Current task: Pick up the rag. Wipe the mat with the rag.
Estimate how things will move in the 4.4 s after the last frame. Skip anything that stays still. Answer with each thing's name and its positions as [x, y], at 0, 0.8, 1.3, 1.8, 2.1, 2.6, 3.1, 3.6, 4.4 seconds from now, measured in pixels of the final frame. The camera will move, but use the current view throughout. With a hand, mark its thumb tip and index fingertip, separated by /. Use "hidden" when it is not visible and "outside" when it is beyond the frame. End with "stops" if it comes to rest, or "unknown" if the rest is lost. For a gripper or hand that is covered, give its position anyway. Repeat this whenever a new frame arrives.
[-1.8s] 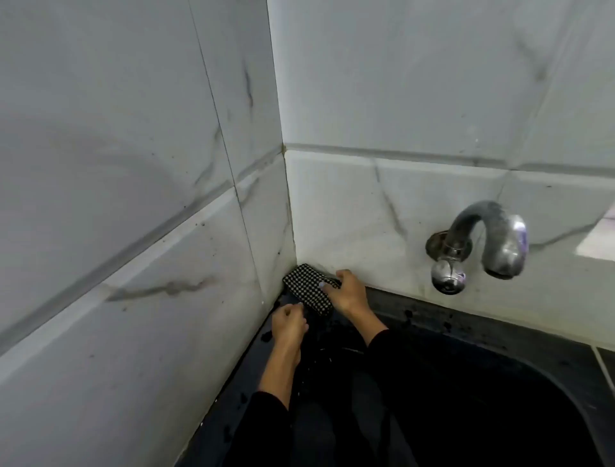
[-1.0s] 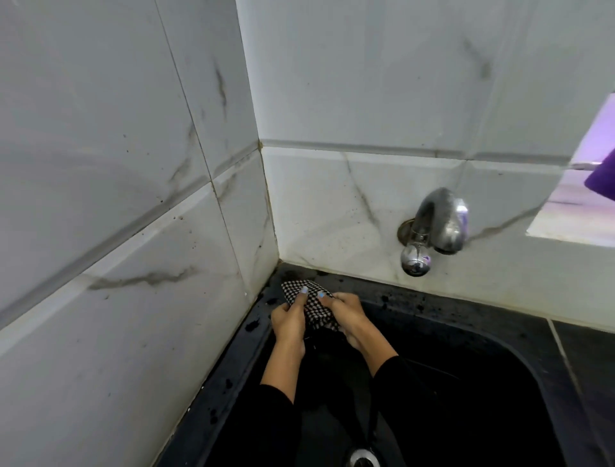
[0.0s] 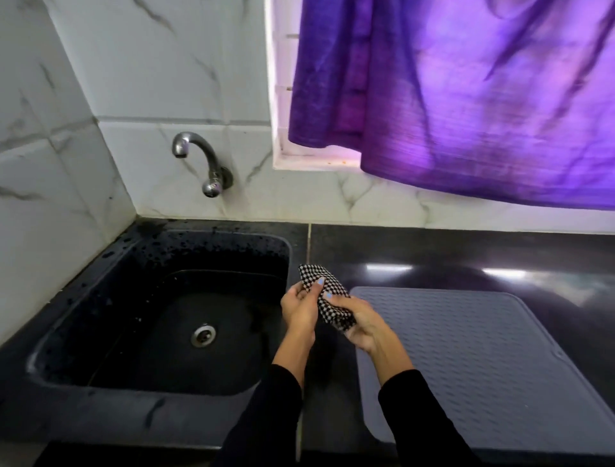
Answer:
black and white checkered rag: [328, 295] [389, 325] [387, 324] [393, 312] [389, 316] [426, 294] [408, 309] [423, 305] [444, 301]
left hand: [324, 283]/[316, 284] [362, 339]/[357, 315] [368, 342]/[359, 313] [365, 316]/[351, 294] stops
right hand: [324, 300]/[320, 296] [386, 351]/[388, 320] [394, 337]/[389, 320] [393, 327]/[391, 306] [387, 341]/[385, 311] [425, 305]/[427, 291] [405, 328]/[402, 302] [415, 318]/[421, 300] [435, 310]/[441, 295]

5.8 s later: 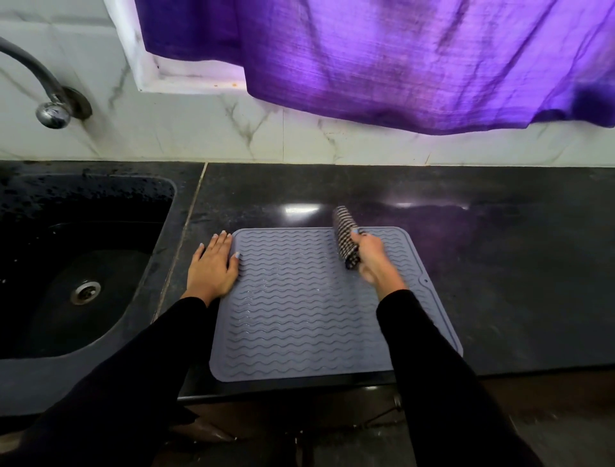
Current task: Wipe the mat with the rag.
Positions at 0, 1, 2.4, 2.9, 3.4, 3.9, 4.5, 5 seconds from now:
black and white checkered rag: [346, 237] [395, 228] [375, 246] [356, 248] [371, 252] [360, 253] [403, 243] [397, 253]
left hand: [237, 254]/[228, 234] [234, 255]/[232, 234] [229, 252]/[231, 230] [229, 252]/[230, 230] [229, 252]/[230, 230] [229, 252]/[229, 231] [302, 245]/[306, 238] [363, 255]/[360, 256]
right hand: [350, 232]/[348, 234] [397, 220]/[395, 222] [365, 257]/[373, 241] [359, 260]/[355, 243] [371, 247]/[367, 236] [370, 268]/[360, 246] [409, 262]/[405, 240] [398, 276]/[397, 252]

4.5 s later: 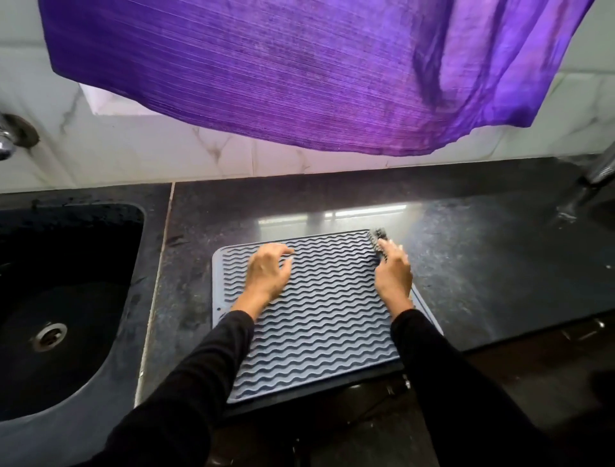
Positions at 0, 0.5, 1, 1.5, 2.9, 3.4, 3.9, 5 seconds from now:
black and white checkered rag: [380, 244] [375, 253] [376, 253] [377, 253] [379, 288] [394, 287] [354, 293] [317, 295]
left hand: [288, 257]/[291, 250] [345, 259]/[342, 260] [344, 263]/[337, 258] [289, 243]/[293, 256] [223, 308]/[214, 287] [222, 308]/[216, 287] [216, 310]/[210, 289] [215, 315]/[211, 290]
right hand: [387, 260]/[381, 241] [379, 274]/[376, 252] [379, 275]/[375, 252] [382, 274]/[377, 250] [367, 309]/[372, 285] [397, 284]/[385, 275] [342, 312]/[344, 286] [319, 308]/[312, 293]

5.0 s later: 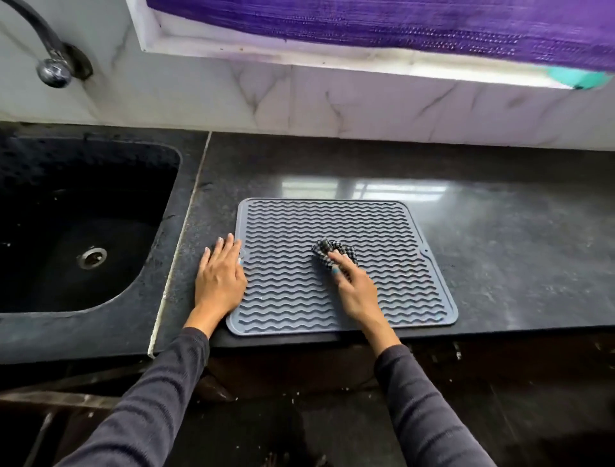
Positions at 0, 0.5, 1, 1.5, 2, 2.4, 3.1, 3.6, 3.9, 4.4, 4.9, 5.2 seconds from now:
black and white checkered rag: [333, 255] [365, 268] [395, 268] [376, 266] [396, 240] [400, 258] [378, 253] [422, 227] [388, 249] [389, 249] [391, 246] [338, 257]
left hand: [234, 258]/[233, 235] [235, 258]/[235, 235] [236, 257]/[235, 236] [234, 258]/[235, 237] [236, 255]/[233, 234] [235, 257]/[233, 235] [234, 257]/[233, 235] [305, 242]/[302, 237] [335, 257]/[329, 254] [333, 254]/[327, 252] [245, 237]/[247, 227] [236, 256]/[232, 234]
right hand: [334, 267]/[329, 253] [375, 299]/[360, 273] [405, 272]/[392, 257] [388, 301]/[369, 280] [402, 258]/[392, 234] [407, 281]/[396, 267] [387, 284]/[372, 252] [431, 252]/[424, 222] [398, 277]/[387, 246] [400, 276]/[389, 245] [395, 257]/[393, 232] [343, 287]/[333, 254]

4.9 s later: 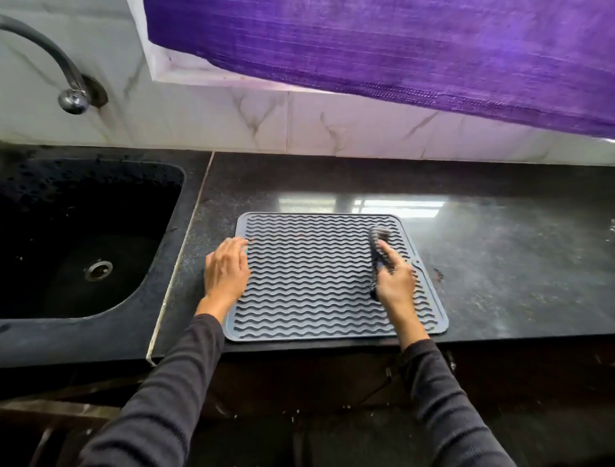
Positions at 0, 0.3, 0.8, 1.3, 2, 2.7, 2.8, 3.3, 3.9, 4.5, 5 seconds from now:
black and white checkered rag: [380, 256] [329, 267] [413, 252] [387, 270] [357, 272] [309, 275] [309, 272] [266, 269] [263, 270] [255, 292] [250, 292]
left hand: [241, 248]/[243, 239] [232, 267]/[229, 246] [230, 267]/[229, 247] [229, 268]/[229, 247] [232, 270]/[228, 246] [232, 271]/[231, 247] [232, 271]/[231, 247] [226, 271]/[230, 245] [227, 269]/[227, 245] [226, 279]/[225, 255] [219, 278]/[220, 254]
right hand: [383, 266]/[381, 243] [334, 296]/[324, 264] [406, 269]/[412, 248] [377, 280]/[381, 263] [334, 283]/[338, 260] [292, 292]/[298, 264] [295, 288]/[296, 263] [255, 287]/[248, 268] [280, 286]/[261, 266] [268, 313]/[248, 307] [252, 318]/[235, 309]

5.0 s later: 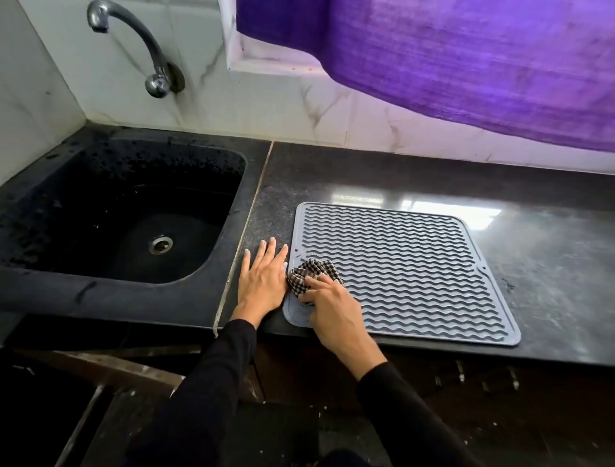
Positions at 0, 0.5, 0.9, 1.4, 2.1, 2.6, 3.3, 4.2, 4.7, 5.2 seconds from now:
black and white checkered rag: [313, 278] [302, 254] [343, 235] [323, 245] [313, 247] [357, 249] [357, 236] [389, 230] [344, 223] [347, 189]
left hand: [281, 261]/[282, 239] [267, 260]/[269, 237] [272, 262]/[272, 236] [275, 261]/[272, 237] [291, 267]/[293, 253] [289, 267]/[295, 244] [290, 263]/[297, 244] [294, 234]/[295, 214] stops
right hand: [314, 304]/[296, 293] [301, 273]/[290, 265] [355, 240]/[342, 223] [306, 272]/[317, 252] [308, 270]/[306, 265] [360, 236]/[354, 246] [369, 242]/[363, 240] [395, 220]/[395, 225] [360, 230]/[345, 218] [351, 201]/[353, 199]

